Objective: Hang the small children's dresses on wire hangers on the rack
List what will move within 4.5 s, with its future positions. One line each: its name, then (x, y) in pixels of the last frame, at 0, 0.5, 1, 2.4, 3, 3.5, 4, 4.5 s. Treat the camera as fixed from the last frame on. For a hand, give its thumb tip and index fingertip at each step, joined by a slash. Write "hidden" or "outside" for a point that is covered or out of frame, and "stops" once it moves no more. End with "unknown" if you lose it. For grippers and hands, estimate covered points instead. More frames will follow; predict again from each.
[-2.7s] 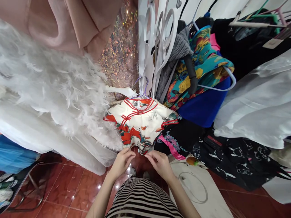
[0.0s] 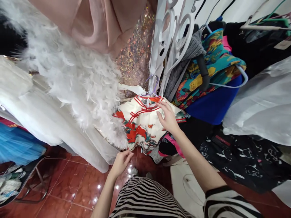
left hand: (134, 152)/(133, 160) (126, 155)/(126, 163) (122, 155)/(122, 162) (138, 139)/(142, 138) (137, 134)/(140, 132) (139, 124)/(143, 122) (139, 121)/(142, 116) (145, 104)/(149, 99)
right hand: (156, 111)/(152, 104) (156, 102)/(155, 97) (153, 96)/(149, 92) (158, 101)/(150, 91) (156, 105)/(156, 96) (160, 99)/(155, 99) (161, 98)/(155, 98) (159, 100)/(155, 100)

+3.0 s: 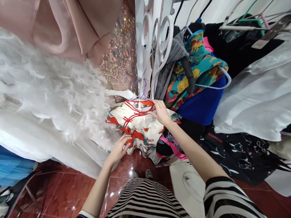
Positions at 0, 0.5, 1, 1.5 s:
left hand: (130, 142)/(133, 139) (132, 132)/(136, 129) (131, 128)/(134, 122) (135, 110)/(140, 104)
right hand: (147, 109)/(146, 100) (150, 103)/(146, 103) (151, 102)/(146, 102) (149, 104)/(146, 104)

